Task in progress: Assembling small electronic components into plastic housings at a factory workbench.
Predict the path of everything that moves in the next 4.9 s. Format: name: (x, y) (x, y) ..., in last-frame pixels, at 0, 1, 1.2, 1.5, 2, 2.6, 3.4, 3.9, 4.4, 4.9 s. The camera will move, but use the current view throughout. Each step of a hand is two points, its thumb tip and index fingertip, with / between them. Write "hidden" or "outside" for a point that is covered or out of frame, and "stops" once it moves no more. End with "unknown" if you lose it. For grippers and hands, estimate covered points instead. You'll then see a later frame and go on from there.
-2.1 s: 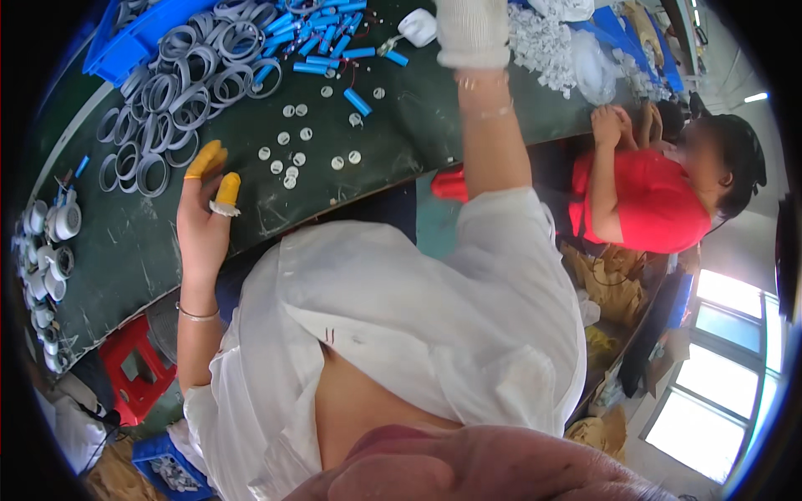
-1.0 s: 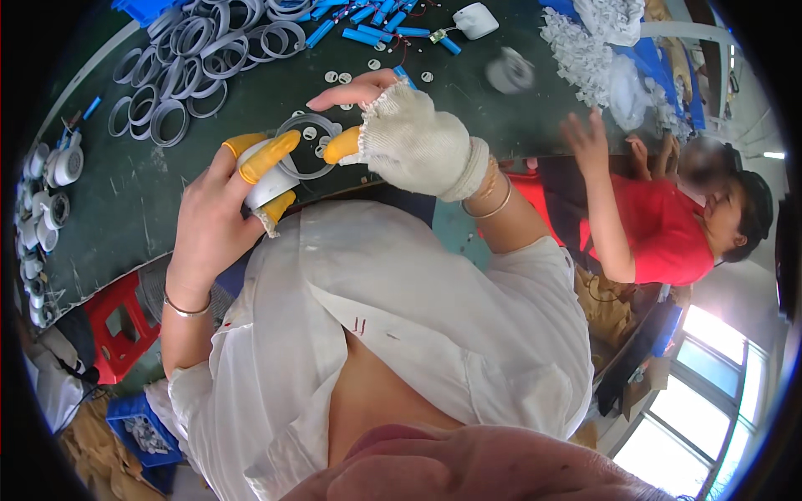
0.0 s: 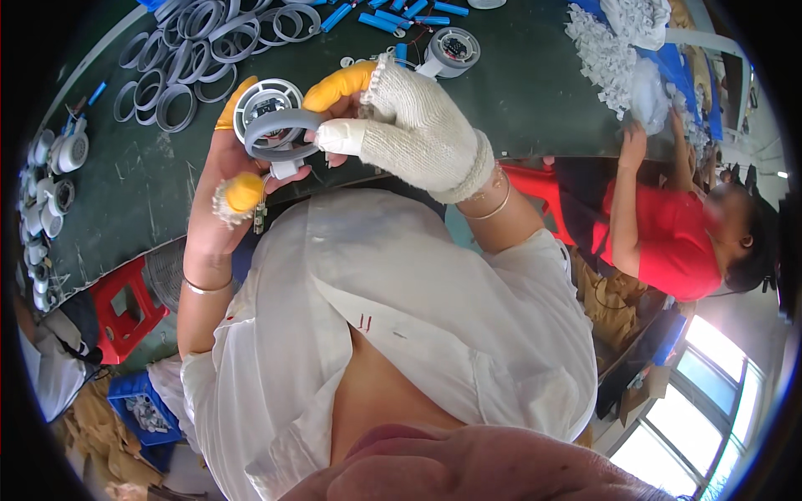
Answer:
white plastic fan housing: (268, 113) (264, 195) (305, 107) (278, 143) (247, 131) (261, 133) (261, 130) (272, 130) (279, 150) (289, 147)
gray plastic ring: (286, 134) (303, 143) (306, 144) (310, 146) (268, 119) (282, 122) (280, 117) (285, 117) hidden hidden
blue battery with wires: (444, 69) (444, 69) (444, 69) (444, 69) (444, 69) (384, 59) (395, 85) stops
left hand: (246, 167)/(256, 89) (302, 192)/(275, 136) (272, 212)/(233, 102) (193, 162)/(215, 137) (212, 127)/(215, 94) (218, 129)/(215, 95) (214, 129)/(210, 96) (241, 111)/(244, 78) (272, 131)/(272, 101) (250, 134)/(257, 110)
right hand: (327, 138)/(319, 112) (251, 182)/(288, 132) (307, 82)/(322, 69) (314, 119)/(304, 91) (480, 32)/(481, 40) (382, 69)/(401, 63) (383, 26)/(399, 25) outside (308, 125)/(305, 113) (300, 133)/(308, 109)

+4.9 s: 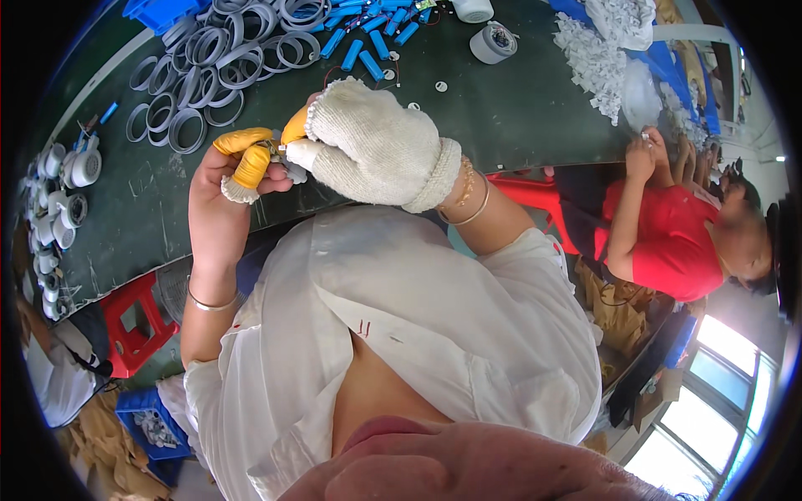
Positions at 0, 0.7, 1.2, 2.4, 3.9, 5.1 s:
white plastic fan housing: (294, 169) (287, 156) (280, 145) (83, 208) hidden hidden
white plastic fan housing: (494, 43) (494, 43) (494, 43) (392, 93) (258, 152) (285, 183)
left hand: (258, 157)/(263, 134) (266, 166)/(273, 141) (270, 175)/(259, 149) (238, 146)/(249, 125) (232, 159)/(229, 131) (254, 166)/(259, 148)
right hand: (304, 155)/(310, 133) (304, 162)/(319, 143) (302, 183)/(301, 162) (406, 126)/(413, 62) (327, 46)/(334, 44) (288, 159)/(294, 134)

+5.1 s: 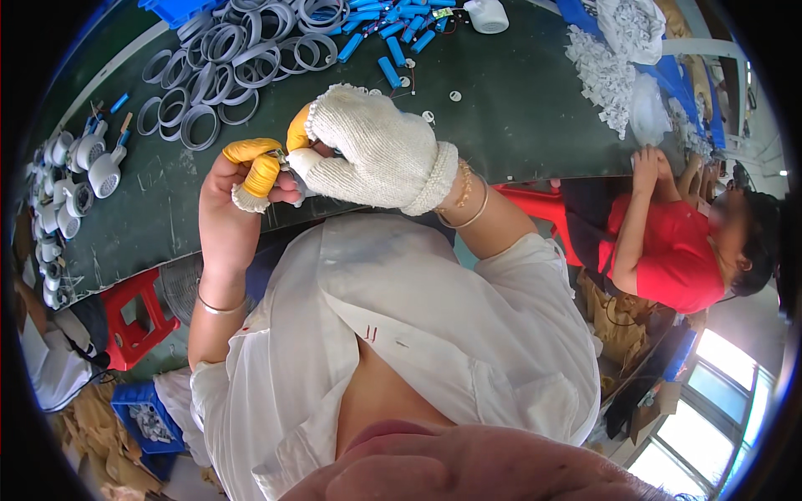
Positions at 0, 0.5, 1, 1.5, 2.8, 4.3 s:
white plastic fan housing: (301, 185) (278, 172) (254, 158) (106, 234) hidden hidden
white plastic fan housing: hidden hidden hidden (496, 44) (347, 202) (302, 174)
left hand: (268, 166)/(274, 148) (270, 167)/(264, 150) (267, 186)/(244, 169) (79, 228)/(61, 230) (306, 208)/(347, 158) (292, 179)/(289, 127)
right hand: (304, 162)/(311, 137) (298, 164)/(310, 145) (282, 183)/(278, 166) (303, 173)/(297, 140) (367, 233)/(348, 164) (374, 154)/(363, 146)

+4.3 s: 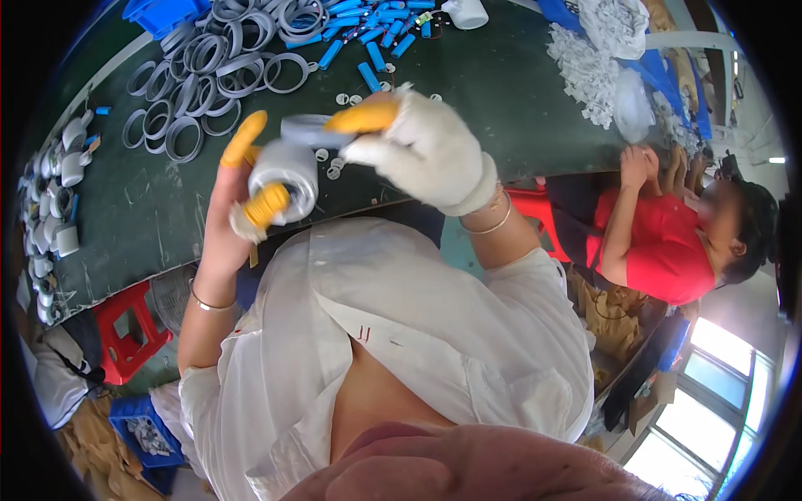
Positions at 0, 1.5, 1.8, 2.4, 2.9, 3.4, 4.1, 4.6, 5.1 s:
white plastic fan housing: (284, 182) (270, 151) (273, 155) (307, 178) (315, 149) (343, 178) (277, 190) (273, 180) (300, 152)
gray plastic ring: (316, 130) (281, 162) (283, 164) (314, 154) (336, 148) (349, 162) (242, 171) (241, 197) (281, 142)
left hand: (276, 186)/(273, 134) (304, 196)/(252, 123) (307, 200)/(258, 127) (338, 224)/(308, 155) (226, 252)/(215, 150) (252, 188)/(248, 164) (142, 185)/(163, 156) (169, 169)/(173, 128) (233, 146)/(232, 118)
right hand: (355, 160)/(345, 152) (321, 161)/(316, 138) (323, 163)/(318, 136) (289, 204)/(304, 153) (343, 81)/(301, 115) (363, 138)/(353, 120) (608, 47)/(582, 28) (429, 63)/(430, 65) (363, 117)/(369, 108)

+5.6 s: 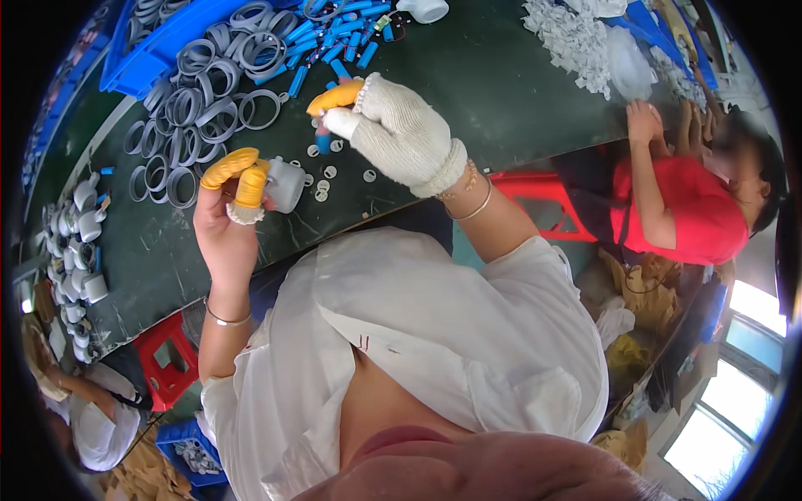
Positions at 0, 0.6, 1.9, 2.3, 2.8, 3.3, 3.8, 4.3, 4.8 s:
white plastic fan housing: (283, 185) (275, 175) (288, 203) hidden hidden hidden hidden hidden hidden
white plastic fan housing: (425, 9) (425, 9) (425, 9) (425, 9) (425, 9) (425, 9) (425, 9) (437, 4) (262, 200)
left hand: (252, 185)/(246, 157) (278, 191)/(281, 175) (259, 195)/(263, 173) (268, 200)/(253, 178) (265, 201)/(250, 182) (269, 211)/(254, 189) (242, 220)/(226, 204) (117, 233)/(96, 219) (244, 207)/(259, 174)
right hand: (332, 127)/(337, 127) (300, 189)/(305, 168) (291, 186)/(298, 166) (294, 203)/(298, 180) (290, 193)/(290, 172) (291, 200)/(292, 177) (273, 222)/(271, 204) outside (275, 151)/(275, 124)

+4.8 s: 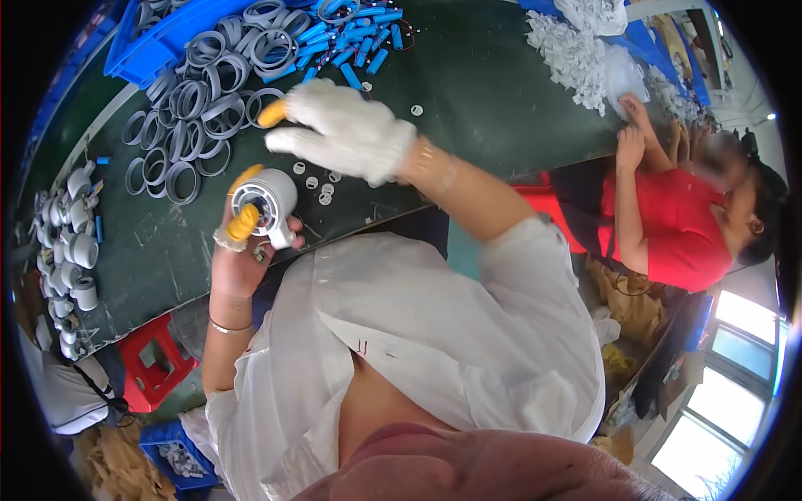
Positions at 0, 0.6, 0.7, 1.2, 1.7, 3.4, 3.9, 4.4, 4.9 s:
white plastic fan housing: (264, 200) (258, 229) (268, 230) (255, 175) (256, 178) (273, 228) (268, 199) (256, 200) (283, 201)
gray plastic ring: (264, 108) (294, 194) (293, 200) (273, 186) (270, 202) (272, 220) (274, 201) (263, 192) (291, 188)
blue battery with wires: hidden hidden hidden hidden hidden (380, 99) (380, 99) (362, 141) (345, 187)
left hand: (248, 206)/(263, 174) (276, 249)/(273, 196) (282, 249)/(282, 198) (239, 220)/(254, 155) (298, 228)/(242, 161) (221, 206)/(221, 178) (208, 206)/(206, 179) (212, 211)/(208, 185) (269, 191)/(264, 166)
right hand: (283, 152)/(283, 125) (336, 194)/(326, 186) (335, 198)/(325, 187) (303, 198)/(311, 197) (306, 211)/(308, 185) (368, 120)/(374, 112) (388, 94)/(397, 93) (344, 134)/(344, 124) (311, 163)/(309, 162)

